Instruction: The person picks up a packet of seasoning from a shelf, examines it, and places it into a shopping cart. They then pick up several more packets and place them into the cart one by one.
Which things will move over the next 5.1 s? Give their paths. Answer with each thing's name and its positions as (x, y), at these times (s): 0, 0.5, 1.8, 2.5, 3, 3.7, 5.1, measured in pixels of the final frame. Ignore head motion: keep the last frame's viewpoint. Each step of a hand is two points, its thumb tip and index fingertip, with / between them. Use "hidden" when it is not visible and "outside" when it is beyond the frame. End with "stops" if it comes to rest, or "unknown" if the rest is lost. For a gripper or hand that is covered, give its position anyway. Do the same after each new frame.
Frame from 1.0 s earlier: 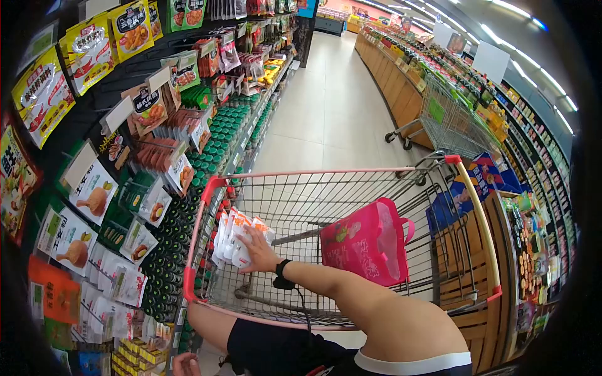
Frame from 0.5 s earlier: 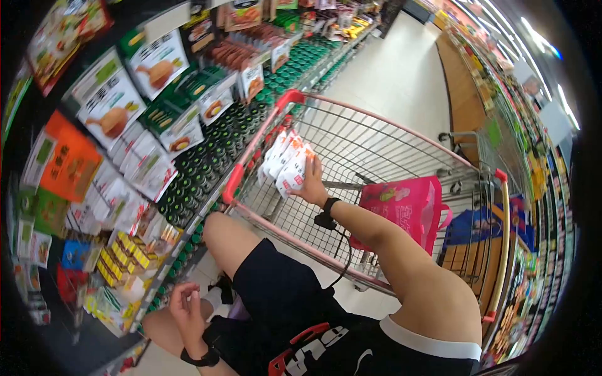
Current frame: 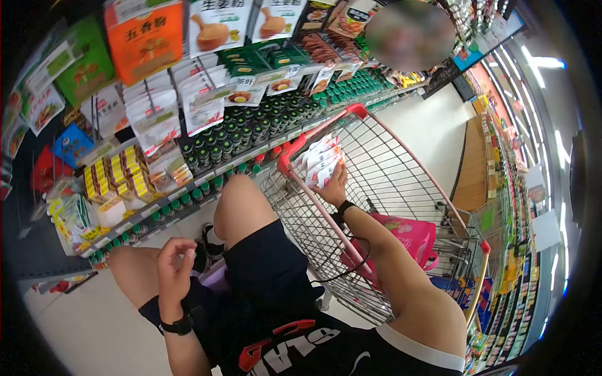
bunch of white seasoning packets with red logos: hidden (104, 111) (104, 111) (102, 118) (97, 131) (134, 208) (169, 218)
left hand: (191, 248)/(192, 245) (152, 224)/(156, 226) (173, 214)/(174, 213) (196, 198)/(192, 198) (206, 214)/(201, 202) (143, 238)/(132, 225) (160, 227)/(160, 217)
right hand: (310, 189)/(341, 163) (349, 181)/(350, 175) (116, 165)/(117, 148) (107, 134)/(115, 123) (108, 137)/(107, 132) (154, 201)/(149, 196) (188, 225)/(187, 214)

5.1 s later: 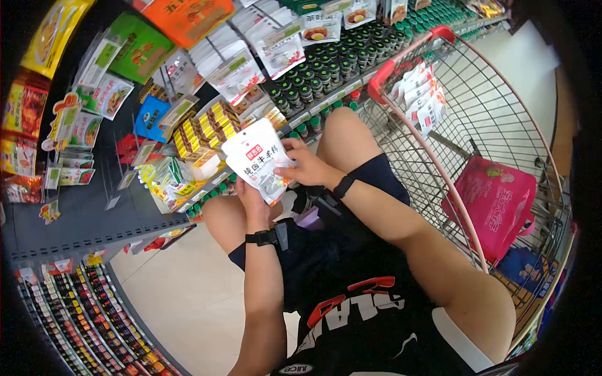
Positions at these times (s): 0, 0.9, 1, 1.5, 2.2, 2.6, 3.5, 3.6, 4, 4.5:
bunch of white seasoning packets with red logos: (259, 160) (253, 158) (254, 161) (260, 161) (256, 160) (242, 159) (194, 163) (160, 155) (494, 51) (440, 125)
left hand: (250, 170)/(251, 160) (256, 168)/(253, 161) (255, 168)/(253, 161) (254, 171)/(255, 165) (269, 172)/(257, 160) (255, 175)/(248, 166) (270, 182)/(253, 163) (267, 176)/(253, 161) (250, 179)/(249, 176) (274, 163)/(273, 164)
right hand: (278, 164)/(278, 153) (272, 165)/(271, 155) (272, 164)/(271, 156) (275, 162)/(272, 163) (277, 159)/(283, 144) (275, 164)/(270, 159) (200, 110)/(208, 102) (156, 90)/(169, 80) (473, 4)/(464, 16) (453, 104)/(458, 110)

